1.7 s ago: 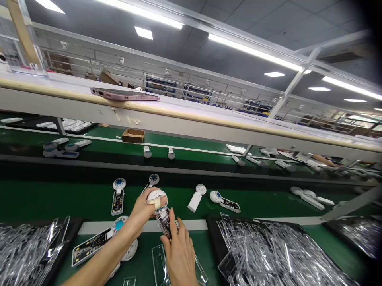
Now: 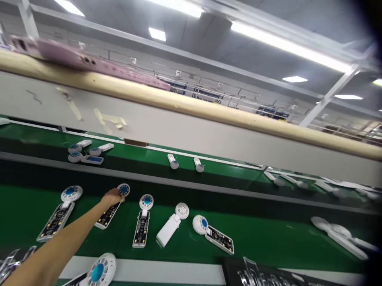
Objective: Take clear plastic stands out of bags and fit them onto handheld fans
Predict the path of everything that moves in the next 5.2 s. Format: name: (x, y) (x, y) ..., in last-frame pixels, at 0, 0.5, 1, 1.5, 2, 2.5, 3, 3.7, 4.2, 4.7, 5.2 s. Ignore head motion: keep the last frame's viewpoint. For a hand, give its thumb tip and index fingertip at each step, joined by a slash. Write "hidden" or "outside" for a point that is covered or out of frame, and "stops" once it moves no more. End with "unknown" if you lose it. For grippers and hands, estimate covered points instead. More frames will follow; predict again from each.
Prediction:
white handheld fan: (111, 281) hidden hidden hidden hidden (199, 218) (130, 246) stops
white handheld fan: (173, 225) (173, 225) (173, 225) (173, 225) (173, 225) (117, 213) (107, 217) outside outside outside outside
white handheld fan: (213, 234) (213, 234) (213, 234) (213, 234) (213, 234) (213, 234) (147, 231) outside stops
clear plastic stand: hidden hidden hidden hidden hidden (204, 223) (135, 254) stops

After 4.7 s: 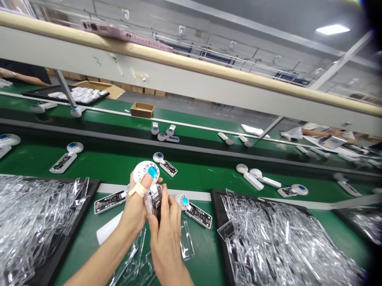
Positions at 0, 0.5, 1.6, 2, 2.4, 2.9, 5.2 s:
white handheld fan: (152, 188) (157, 190) (109, 151) stops
white handheld fan: (194, 211) (194, 211) (194, 211) (201, 210) (190, 204) (182, 199) (125, 156)
white handheld fan: (249, 176) (249, 176) (249, 176) (249, 176) (249, 176) (249, 176) (178, 167)
clear plastic stand: (156, 202) (168, 201) (132, 169) (122, 159) stops
clear plastic stand: (186, 240) hidden (188, 231) (209, 234) (190, 212) (181, 208) (125, 162)
left hand: (151, 175)/(150, 171) (168, 186)/(168, 183) unknown
right hand: (155, 210)/(166, 186) (176, 199)/(174, 185) (190, 230)/(186, 226) (215, 235)/(207, 225) (200, 222)/(203, 201) (188, 216)/(196, 196) (210, 242)/(196, 235)

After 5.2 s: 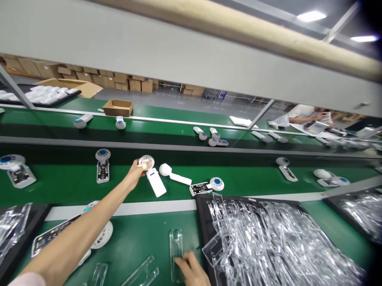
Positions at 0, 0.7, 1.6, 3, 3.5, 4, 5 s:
white handheld fan: (152, 175) (78, 280) hidden (27, 171) outside stops
white handheld fan: (175, 175) (175, 175) (175, 175) (175, 175) (102, 174) (81, 170) (117, 210)
clear plastic stand: (177, 254) outside hidden (28, 180) outside stops
clear plastic stand: hidden hidden hidden outside hidden hidden (74, 272)
left hand: (152, 162)/(147, 159) (102, 188)/(129, 186) (97, 207)/(118, 203) (79, 164)/(78, 167) (94, 156)/(91, 163) (76, 148)/(84, 144) (127, 212)/(134, 200)
right hand: (191, 267)/(174, 259) (161, 242)/(158, 235) (114, 251)/(132, 216) (131, 240)/(132, 237) unknown

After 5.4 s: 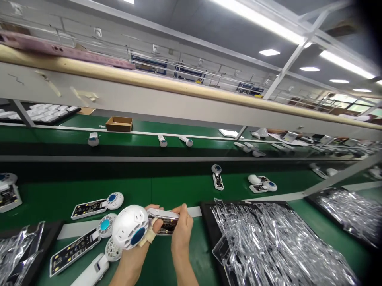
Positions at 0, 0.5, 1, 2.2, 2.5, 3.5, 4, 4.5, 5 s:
white handheld fan: (146, 225) (134, 174) outside stops
white handheld fan: (97, 206) (97, 206) (71, 214) (151, 221) (155, 222) (117, 180) (53, 180) stops
white handheld fan: (82, 245) (82, 245) (82, 245) (82, 245) (82, 245) (82, 245) (89, 243) (108, 211) (128, 211)
clear plastic stand: (164, 222) (138, 179) outside stops
clear plastic stand: hidden hidden (161, 272) (156, 227) (162, 231) (124, 186) (50, 187) stops
clear plastic stand: hidden hidden hidden hidden hidden hidden outside (138, 249) (130, 226)
left hand: (162, 221)/(157, 208) (139, 173)/(138, 175) (89, 205)/(95, 191) (163, 194)/(157, 192) (162, 206)/(161, 196) (125, 174)/(124, 177) (103, 239)/(117, 212) (113, 192)/(106, 183) (129, 189)/(126, 187)

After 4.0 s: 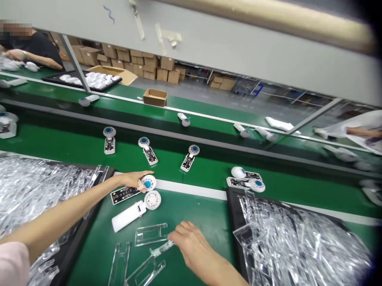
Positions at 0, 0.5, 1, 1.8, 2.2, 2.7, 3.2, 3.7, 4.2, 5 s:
white handheld fan: (134, 190) (155, 172) (180, 178) (172, 179) (137, 137) (80, 126) stops
white handheld fan: (190, 157) (190, 157) (190, 157) (190, 157) (190, 157) (190, 151) (190, 143) (201, 188) (199, 190) (179, 182)
clear plastic stand: (162, 248) (191, 215) (194, 194) (190, 183) (138, 143) (79, 131) stops
clear plastic stand: (151, 234) (151, 234) (151, 234) (151, 234) (162, 233) (172, 232) (186, 227) (194, 221) (184, 194) (184, 194)
left hand: (146, 191)/(155, 175) (159, 157)/(151, 148) (176, 158)/(169, 155) (176, 182)/(171, 176) (143, 138)/(137, 137) unknown
right hand: (185, 242)/(171, 246) (186, 221)/(187, 198) (177, 196)/(184, 178) (193, 177)/(181, 185) unknown

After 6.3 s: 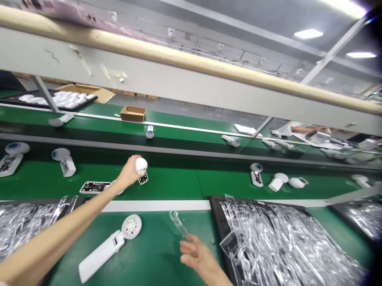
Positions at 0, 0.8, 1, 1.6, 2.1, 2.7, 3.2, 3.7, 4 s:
white handheld fan: (142, 171) (167, 204) (165, 200) (164, 195) (138, 186) (150, 176) stops
white handheld fan: (100, 188) (100, 188) (100, 188) (100, 188) (100, 188) (34, 176) (78, 181) (169, 238) (180, 246)
clear plastic stand: (180, 226) (171, 215) (168, 209) (169, 208) (142, 193) hidden hidden (158, 193) (158, 193)
clear plastic stand: hidden hidden hidden hidden hidden outside outside outside (187, 262)
left hand: (144, 170)/(140, 157) (168, 177)/(164, 177) (169, 177)/(162, 175) (164, 187)/(162, 180) (149, 187)/(147, 181) (71, 175)/(67, 169) (124, 186)/(134, 167) (175, 198)/(169, 203) (180, 207)/(173, 206)
right hand: (183, 252)/(183, 237) (176, 214)/(179, 199) (171, 214)/(176, 199) (172, 215)/(174, 197) (163, 180)/(158, 188) (153, 208)/(154, 212) outside/(131, 272) (209, 275)/(205, 258) (184, 267)/(185, 240)

